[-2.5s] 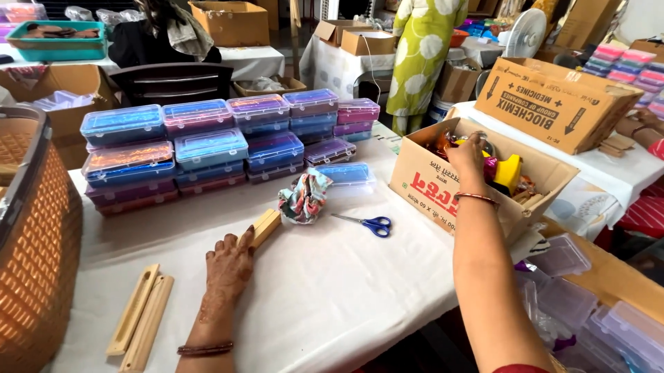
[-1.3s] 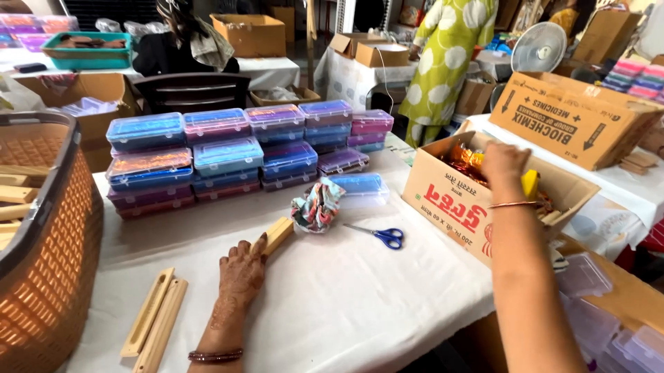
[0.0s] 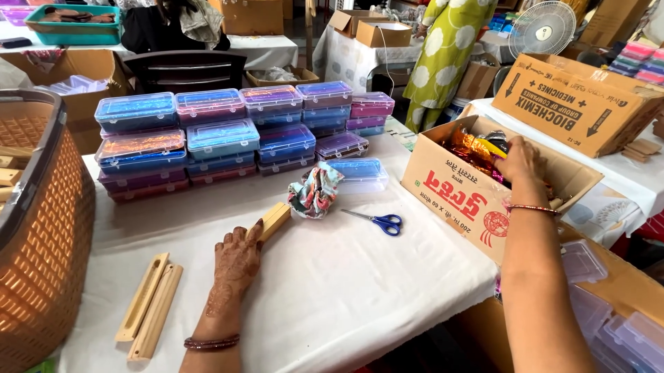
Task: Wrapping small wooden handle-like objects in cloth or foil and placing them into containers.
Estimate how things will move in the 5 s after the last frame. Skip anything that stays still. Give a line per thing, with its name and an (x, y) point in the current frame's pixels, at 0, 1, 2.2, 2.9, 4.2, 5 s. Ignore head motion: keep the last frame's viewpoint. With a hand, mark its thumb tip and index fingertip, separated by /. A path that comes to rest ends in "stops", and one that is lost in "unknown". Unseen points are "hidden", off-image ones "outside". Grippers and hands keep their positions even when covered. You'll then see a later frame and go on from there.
wooden slotted holder: (273, 221) (273, 220) (186, 187) (259, 230) (257, 242) (258, 234)
pink and silver foil sheet: hidden (491, 144) (266, 214) (237, 239) (241, 231) (246, 226)
yellow plastic tool: (492, 149) hidden (510, 183) hidden hidden hidden
left hand: (261, 242)/(261, 223) (261, 241)/(260, 221) (193, 212)/(172, 199) (241, 248)/(243, 226) (245, 258)/(242, 234) (223, 251)/(220, 246)
right hand: (492, 162)/(511, 144) (493, 144)/(503, 148) (274, 246)/(261, 243) (278, 266)/(264, 257) (284, 269)/(274, 252) (285, 229)/(286, 227)

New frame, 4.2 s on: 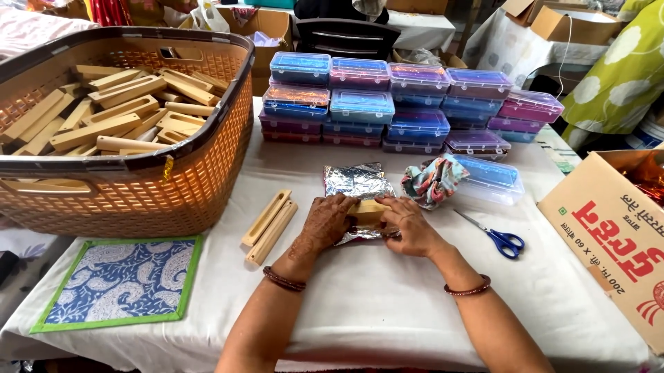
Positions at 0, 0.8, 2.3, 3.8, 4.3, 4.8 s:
left hand: (353, 221)/(356, 200) (337, 209)/(336, 204) (343, 205)/(342, 202) (342, 205)/(335, 193) (360, 218)/(360, 214) (357, 213)/(356, 213)
right hand: (385, 244)/(381, 225) (396, 208)/(396, 206) (376, 221)/(375, 207) (365, 222)/(366, 207) (372, 227)/(368, 204) (384, 196)/(391, 196)

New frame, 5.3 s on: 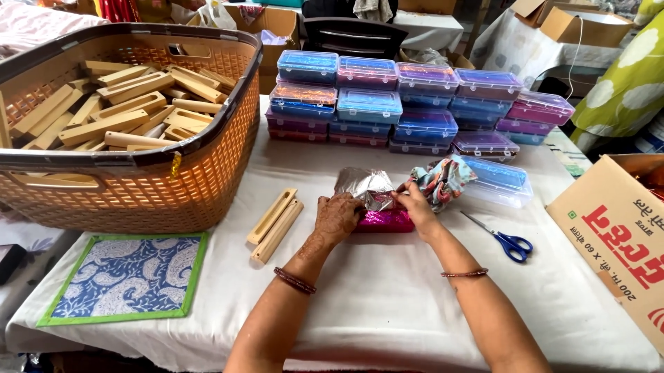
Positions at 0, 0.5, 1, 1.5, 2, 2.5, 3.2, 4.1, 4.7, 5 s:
pink and silver foil sheet: (372, 204) (373, 212) (374, 211) (376, 212) (374, 215) stops
left hand: (365, 211)/(363, 209) (363, 212)/(361, 206) (364, 211)/(359, 212) (358, 214)/(344, 175) (352, 213)/(354, 207) (355, 214)/(352, 206) (349, 219)/(352, 210) (357, 220)/(352, 212) (353, 213)/(358, 208) (353, 224)/(355, 209)
right hand: (392, 193)/(393, 194) (386, 216)/(386, 195) (388, 213)/(384, 211) (396, 211)/(393, 208) (395, 212)/(392, 209) (392, 228)/(390, 210) (397, 221)/(389, 212) (400, 221)/(394, 213) (397, 215)/(396, 212) (395, 231)/(391, 211)

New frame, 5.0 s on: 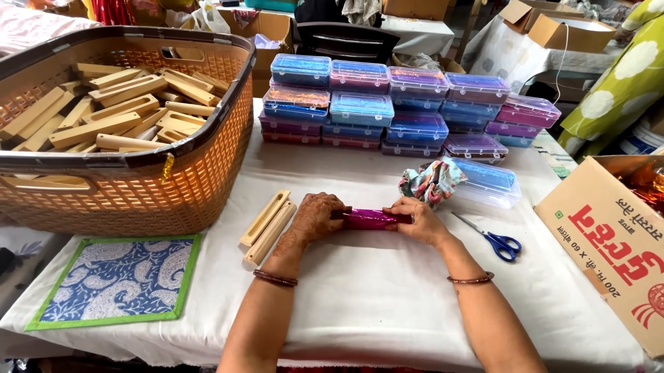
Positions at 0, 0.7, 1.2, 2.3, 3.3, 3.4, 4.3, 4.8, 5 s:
floral cloth: (432, 181) (432, 181) (432, 181) (518, 220) (518, 230) stops
clear plastic box with hinged lid: (487, 182) (487, 182) (487, 182) (487, 182) (465, 181) (446, 181) (369, 182) stops
left hand: (346, 224)/(347, 210) (350, 208)/(351, 207) (346, 206)/(351, 206) (348, 212)/(357, 208) (352, 213)/(361, 209) (353, 213)/(361, 210) (355, 216)/(362, 210) (341, 194)/(336, 201) (343, 188)/(346, 182)
right hand: (387, 230)/(383, 211) (386, 212)/(381, 208) (384, 225)/(383, 207) (498, 209)/(532, 188) (479, 202)/(488, 192) (463, 202)/(471, 191) (381, 229)/(380, 202) (392, 224)/(387, 212) (397, 225)/(391, 212)

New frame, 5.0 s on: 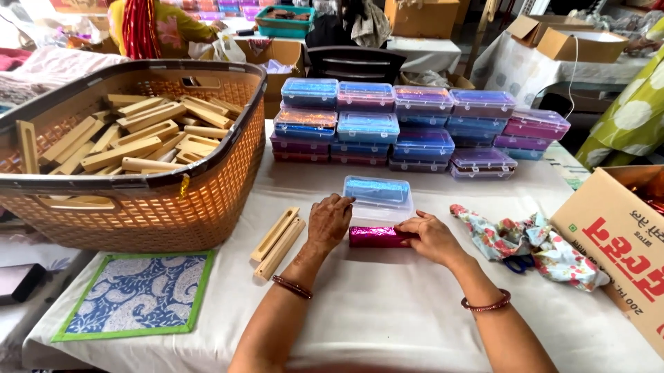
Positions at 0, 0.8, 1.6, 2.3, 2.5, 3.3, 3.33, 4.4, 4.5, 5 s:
pink and silver foil sheet: (378, 237) (387, 232) (364, 198) (365, 201) (365, 202) (363, 200) (362, 200) (415, 195) (437, 192) (453, 195)
floral cloth: (529, 242) (529, 242) (529, 242) (529, 242) (529, 242) (529, 242) (529, 242) (529, 242) (529, 242) (551, 249)
clear plastic box with hinged lid: (378, 198) (379, 196) (375, 186) (374, 192) (374, 192) (375, 197) (375, 197) (423, 192) (444, 190) (454, 193)
left hand: (350, 206)/(353, 200) (353, 197)/(357, 189) (345, 205)/(354, 169) (346, 208)/(357, 174) (346, 210)/(359, 175) (348, 205)/(341, 178) (349, 206)/(342, 178) (356, 213)/(354, 204) (355, 215)/(354, 206) (354, 220)/(348, 218)
right hand: (404, 241)/(398, 229) (413, 239)/(408, 225) (396, 200)/(389, 195) (389, 198)/(381, 191) (387, 202)/(382, 194) (385, 208)/(383, 197) (384, 208)/(382, 197) (438, 213)/(427, 203) (449, 210)/(445, 203) (525, 248)/(534, 232)

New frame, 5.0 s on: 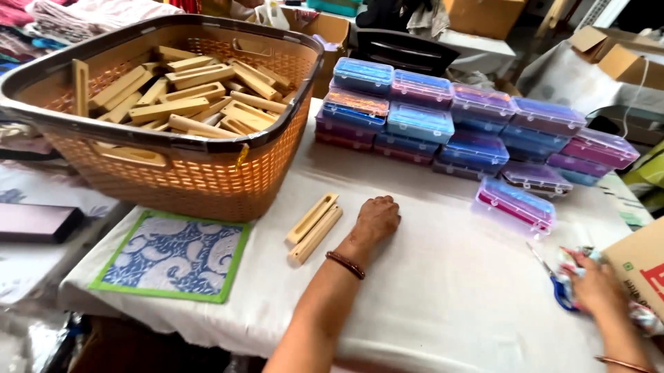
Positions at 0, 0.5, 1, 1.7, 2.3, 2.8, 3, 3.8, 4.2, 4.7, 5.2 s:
floral cloth: (602, 280) (507, 211) (448, 218) (428, 206) (422, 208) (433, 208) (434, 201) (457, 204) (421, 200) (452, 199) (442, 211)
wooden slotted holder: (315, 234) (333, 218) (352, 192) (426, 204) (415, 218) (415, 218) (415, 218) (415, 218) (415, 218) (415, 218) hidden
wooden slotted holder: (311, 219) (311, 219) (311, 219) (311, 219) (311, 219) (395, 195) (419, 216) (450, 233) (472, 198) (471, 192) (486, 202)
left hand: (397, 216)/(390, 212) (332, 232)/(332, 206) (360, 187)/(360, 179) (407, 194)/(415, 186) (374, 201)/(369, 186) (368, 197)/(371, 190) (401, 213)/(397, 206) (430, 214)/(432, 222) (408, 195)/(419, 194) (414, 196)/(419, 188) (419, 200)/(420, 210)
right hand: (569, 274)/(582, 259) (515, 210)/(513, 195) (434, 225)/(423, 211) (418, 225)/(414, 221) (416, 227)/(416, 209) (437, 216)/(429, 210) (436, 216)/(427, 206) (444, 208)/(452, 190) (395, 238)/(405, 206) (445, 208)/(454, 191) (429, 216)/(432, 207)

